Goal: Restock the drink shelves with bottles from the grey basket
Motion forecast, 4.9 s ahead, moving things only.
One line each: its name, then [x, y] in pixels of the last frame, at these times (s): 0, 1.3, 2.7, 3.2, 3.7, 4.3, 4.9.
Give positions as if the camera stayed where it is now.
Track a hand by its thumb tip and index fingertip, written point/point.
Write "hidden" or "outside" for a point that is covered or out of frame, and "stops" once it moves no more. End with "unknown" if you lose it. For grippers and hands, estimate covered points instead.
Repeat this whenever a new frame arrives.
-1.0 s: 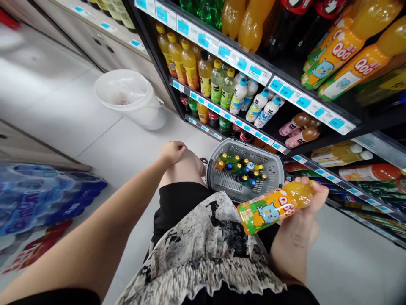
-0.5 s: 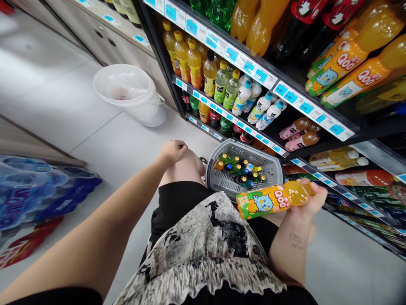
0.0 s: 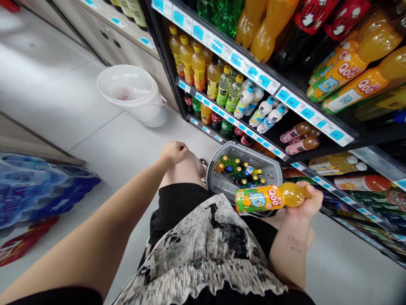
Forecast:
Qoo orange juice bottle: hidden outside [378, 99] [384, 100] hidden hidden hidden
left hand: [186, 149]/[188, 151] [187, 146]/[188, 150] [186, 146]/[188, 150] [185, 145]/[187, 150] [188, 145]/[190, 150] [193, 145]/[195, 149] [200, 146]/[201, 149]

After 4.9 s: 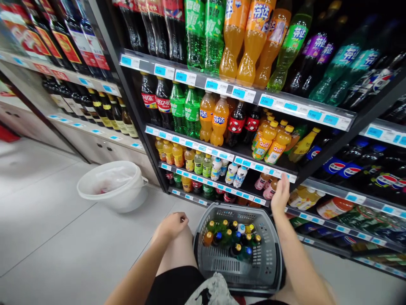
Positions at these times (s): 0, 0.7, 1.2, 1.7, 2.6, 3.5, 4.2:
orange Fanta bottle: [208, 238] [208, 238] [208, 238] [208, 238] [210, 243] [257, 259] [256, 256]
left hand: [185, 220]/[186, 223] [194, 218]/[193, 220] [189, 220]/[190, 223] [187, 222]/[188, 224] [172, 226]/[174, 229] [180, 224]/[180, 226] [182, 223]/[181, 225]
right hand: [280, 180]/[282, 173] [239, 271]/[240, 271] [240, 271]/[241, 272] [230, 261]/[231, 257] [209, 247]/[211, 245] [265, 257]/[264, 253] [274, 259]/[274, 256]

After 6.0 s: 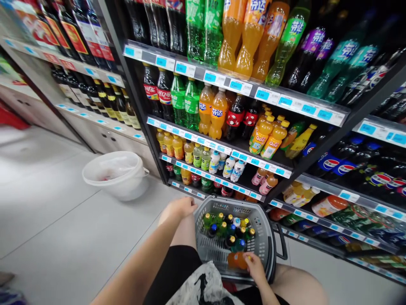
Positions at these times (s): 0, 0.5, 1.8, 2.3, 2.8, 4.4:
orange Fanta bottle: [239, 261] [240, 262] [316, 24] [292, 29] [274, 33] [273, 35]
left hand: [195, 205]/[192, 207] [188, 206]/[187, 207] [177, 205]/[179, 209] [179, 203]/[180, 207] [178, 203]/[179, 206] [185, 200]/[185, 204]
right hand: [240, 254]/[242, 258] [240, 262]/[242, 258] outside unknown

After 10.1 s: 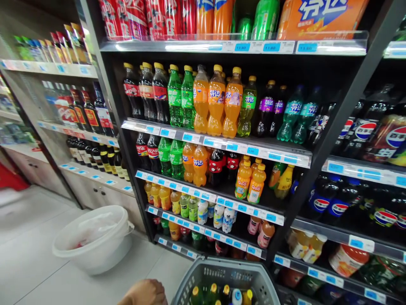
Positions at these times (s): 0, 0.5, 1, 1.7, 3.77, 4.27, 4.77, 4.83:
teal Fanta bottle with blue cap: hidden hidden outside outside [251, 280] [255, 293] [262, 303] outside

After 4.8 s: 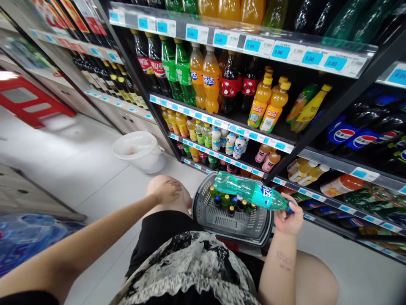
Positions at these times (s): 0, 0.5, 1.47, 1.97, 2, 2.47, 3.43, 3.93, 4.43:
teal Fanta bottle with blue cap: [254, 192] [244, 223] [252, 196] [257, 197] [257, 196] [252, 190] [248, 194] [243, 204] hidden
left hand: [183, 195]/[184, 194] [219, 232]/[240, 238] [248, 249]/[251, 213] [249, 247]/[254, 213] [249, 247]/[254, 213] [241, 246]/[246, 208] [239, 240]/[240, 208] [177, 191]/[175, 182] [175, 186]/[178, 181]
right hand: [288, 202]/[281, 194] [284, 196]/[277, 187] [247, 227]/[256, 183] [245, 223]/[265, 187] [245, 222]/[266, 187] [239, 210]/[254, 186] [237, 201]/[245, 188] [237, 200]/[238, 197] unknown

